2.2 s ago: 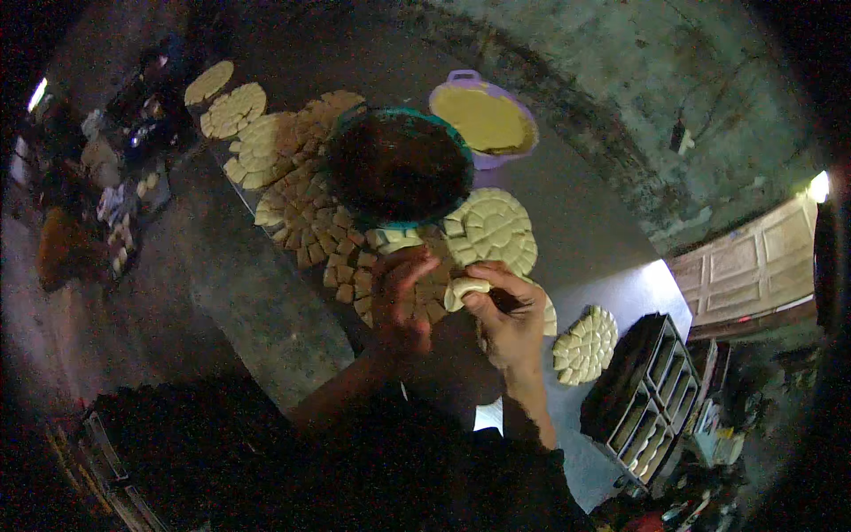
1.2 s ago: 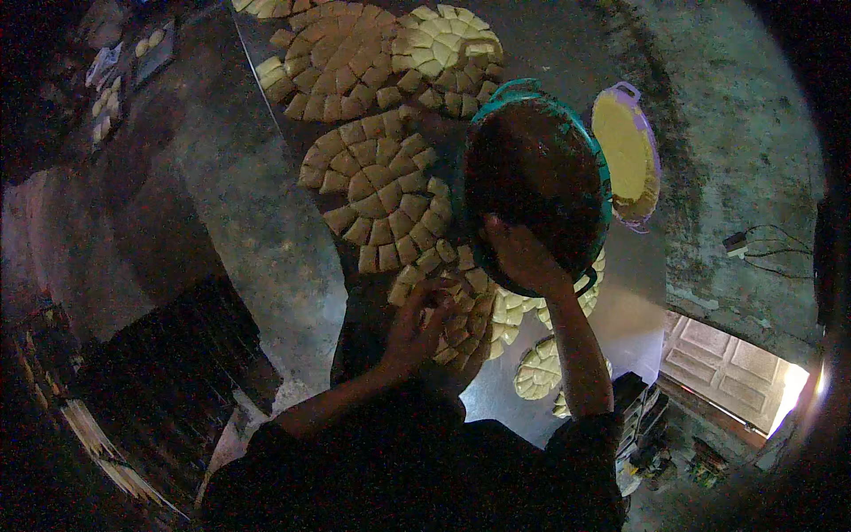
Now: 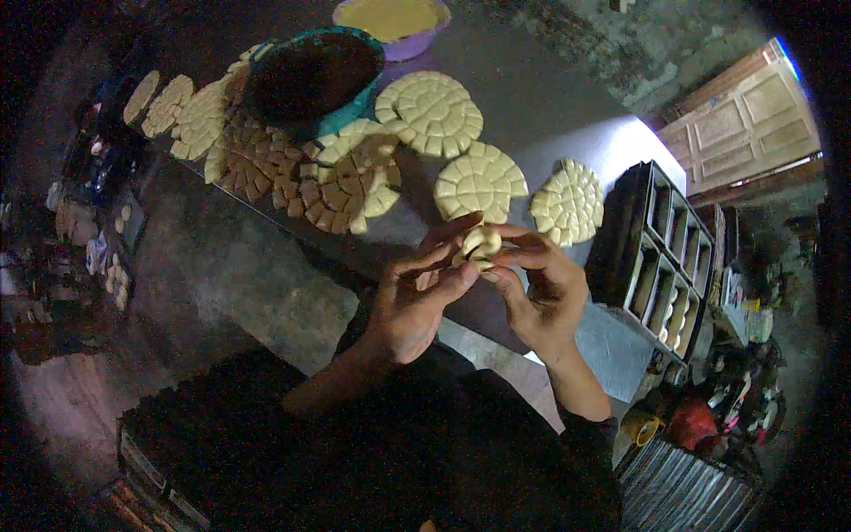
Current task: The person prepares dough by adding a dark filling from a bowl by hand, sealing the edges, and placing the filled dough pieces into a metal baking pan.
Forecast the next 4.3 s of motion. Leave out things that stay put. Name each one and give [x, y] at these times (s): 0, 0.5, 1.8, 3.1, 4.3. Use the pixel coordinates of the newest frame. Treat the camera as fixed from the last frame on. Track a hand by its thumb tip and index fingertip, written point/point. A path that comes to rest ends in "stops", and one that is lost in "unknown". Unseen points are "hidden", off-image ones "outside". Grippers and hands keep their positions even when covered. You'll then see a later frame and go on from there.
dough piece with dark filling: [480, 245] [449, 309] [443, 256] stops
dough piece with dark filling: hidden hidden hidden [503, 240] [324, 117]
left hand: [468, 268]/[475, 226] [437, 289]/[454, 279] [414, 231]/[416, 219] [372, 219]/[386, 205] [271, 179]/[280, 173]
right hand: [489, 274]/[489, 254] [466, 326]/[462, 312] [489, 283]/[494, 271] [507, 242]/[508, 226] [309, 103]/[325, 116]

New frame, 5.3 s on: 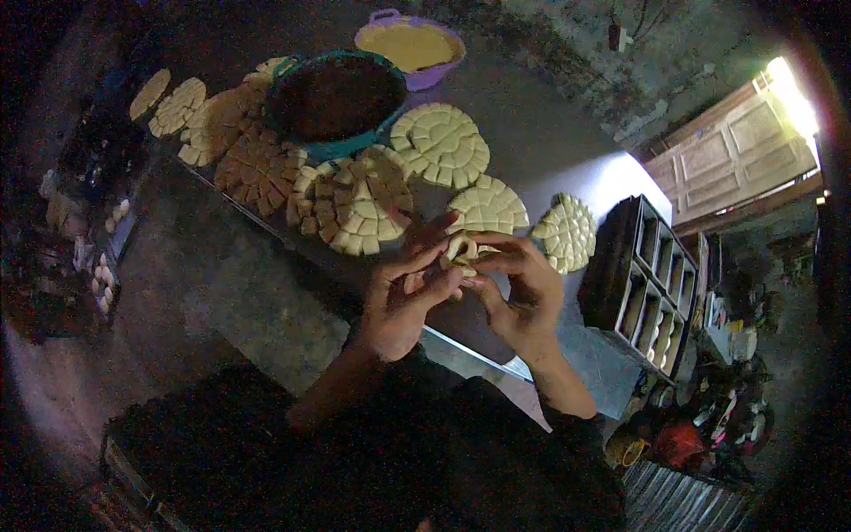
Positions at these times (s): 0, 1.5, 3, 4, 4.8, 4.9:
dough piece with dark filling: [461, 251] [447, 272] hidden [460, 286] stops
dough piece with yellow filling: hidden hidden hidden hidden [327, 87] [363, 74]
left hand: [453, 273]/[460, 233] [435, 253]/[430, 218] [488, 510]/[494, 509] [329, 400]/[324, 394] [349, 93]/[349, 74] [356, 87]/[340, 66]
right hand: [464, 283]/[472, 261] [435, 271]/[452, 244] [253, 354]/[248, 350] [359, 345]/[347, 338] [348, 77]/[363, 58] [377, 65]/[383, 51]

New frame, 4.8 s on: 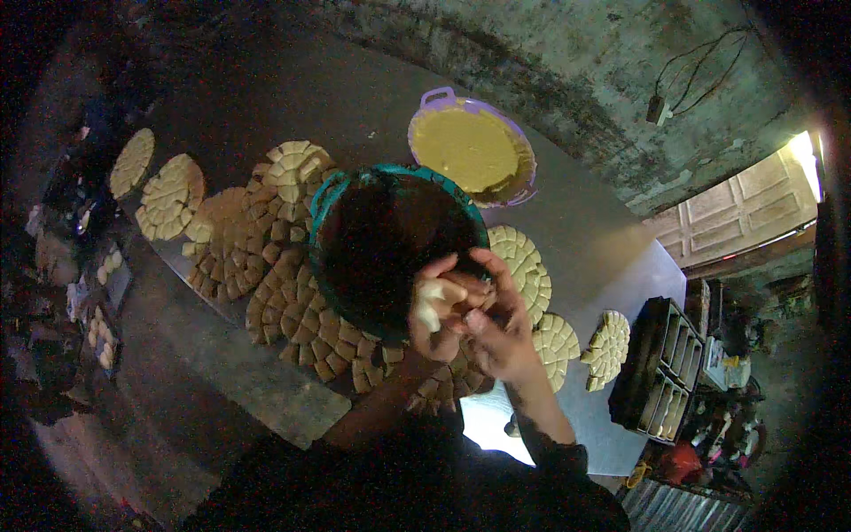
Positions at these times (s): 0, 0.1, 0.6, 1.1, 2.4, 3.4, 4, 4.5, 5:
dough piece with yellow filling: [429, 305] [459, 258] [497, 181] [550, 413] [589, 499] [525, 436] [531, 431] [542, 432] [542, 432]
dough piece with yellow filling: hidden hidden hidden hidden [599, 381] [599, 381] [599, 381] [594, 380] [611, 451]
left hand: [467, 328]/[448, 267] [466, 302]/[423, 236] [406, 313]/[412, 291] [506, 397]/[532, 381] [570, 490]/[583, 481] [504, 433]/[532, 412] [516, 437]/[537, 415] [546, 423]/[554, 401] [593, 448]/[598, 436]
right hand: [467, 309]/[473, 257] [481, 253]/[480, 219] [493, 183]/[488, 180] [574, 419]/[574, 394] [581, 518]/[601, 500] [519, 449]/[542, 425] [535, 445]/[558, 420] [590, 377]/[594, 370] [606, 448]/[606, 430]

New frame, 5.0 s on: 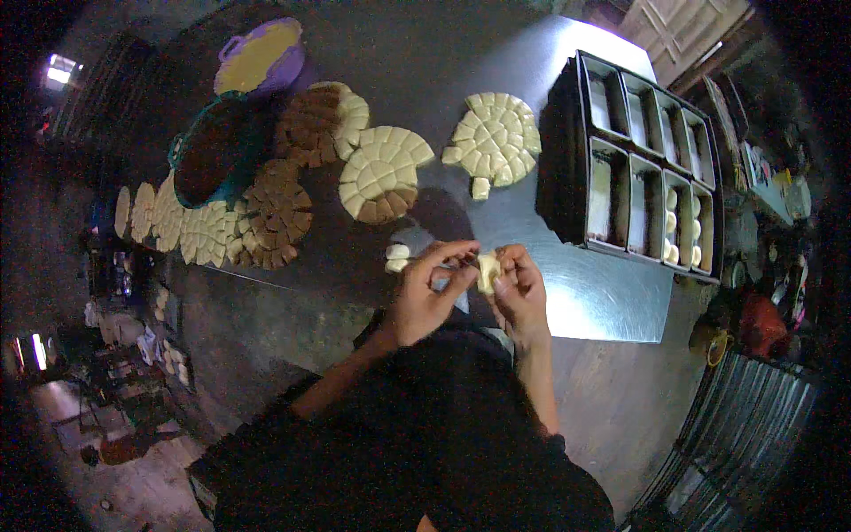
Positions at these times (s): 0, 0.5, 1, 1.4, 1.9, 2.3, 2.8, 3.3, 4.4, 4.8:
dough piece with yellow filling: [487, 271] [311, 209] [167, 206] [245, 83] [262, 86] [206, 179] [275, 272] [352, 379] [326, 212] [419, 263]
left hand: [464, 273]/[469, 250] [313, 228]/[327, 198] [215, 196]/[199, 167] [214, 167]/[219, 154] [208, 170]/[216, 158] [222, 186]/[249, 165] [325, 280]/[322, 233] [376, 321]/[392, 314] [370, 225]/[385, 217] [393, 250]/[391, 240]
right hand: [498, 273]/[498, 243] [336, 218]/[333, 185] [189, 191]/[202, 139] [253, 77]/[249, 73] [267, 68]/[272, 72] [229, 163]/[236, 129] [340, 279]/[310, 258] [387, 373]/[364, 370] [357, 238]/[387, 211] [450, 258]/[448, 254]

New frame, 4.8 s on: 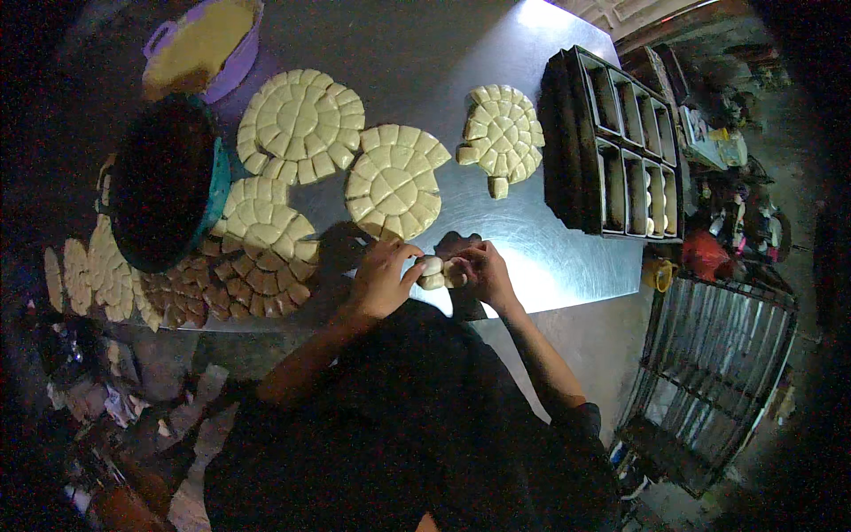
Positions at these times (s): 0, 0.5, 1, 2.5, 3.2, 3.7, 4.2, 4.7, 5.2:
dough piece with yellow filling: [497, 188] [476, 210] [475, 236] [217, 173] [516, 353] [576, 388] [480, 378] [435, 336] [474, 273]
left hand: [423, 265]/[416, 253] [449, 257]/[443, 242] [469, 266]/[438, 233] [211, 209]/[233, 178] [507, 353]/[487, 308] [556, 358]/[556, 339] [461, 342]/[474, 327] [429, 328]/[434, 312] [397, 284]/[407, 275]
right hand: [467, 257]/[464, 253] [479, 214]/[477, 199] [465, 241]/[461, 195] [209, 157]/[208, 125] [529, 364]/[536, 359] [583, 390]/[583, 391] [474, 401]/[484, 357] [436, 335]/[451, 312] [486, 261]/[485, 250]

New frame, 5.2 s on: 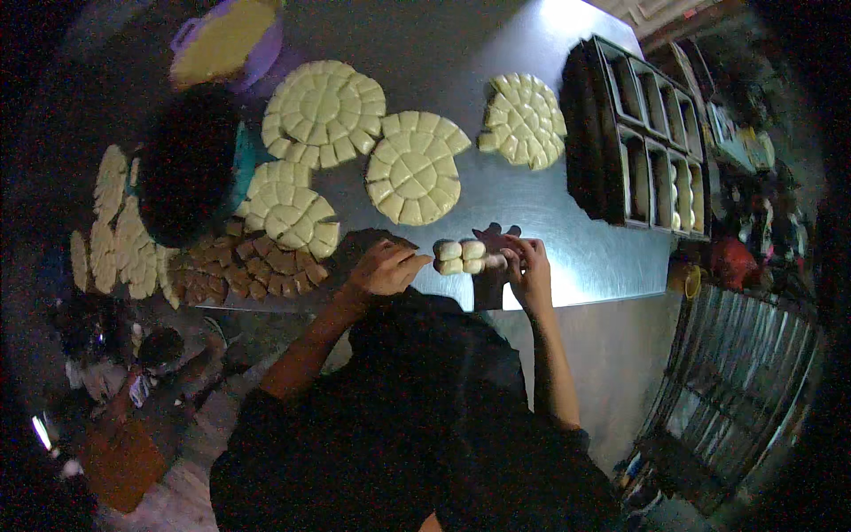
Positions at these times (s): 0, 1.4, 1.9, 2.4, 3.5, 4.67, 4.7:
dough piece with yellow filling: hidden [335, 254] [231, 72] [253, 75] [548, 335] [494, 256] [492, 254]
left hand: [416, 269]/[426, 261] [398, 229]/[357, 174] [334, 171]/[341, 156] [290, 183]/[307, 169] [533, 331]/[541, 297] [492, 238]/[501, 239] [493, 238]/[500, 239]
right hand: [508, 250]/[506, 239] [332, 235]/[331, 156] [235, 67]/[223, 57] [253, 62]/[258, 56] [559, 366]/[567, 357] [483, 275]/[509, 222] [485, 271]/[507, 225]

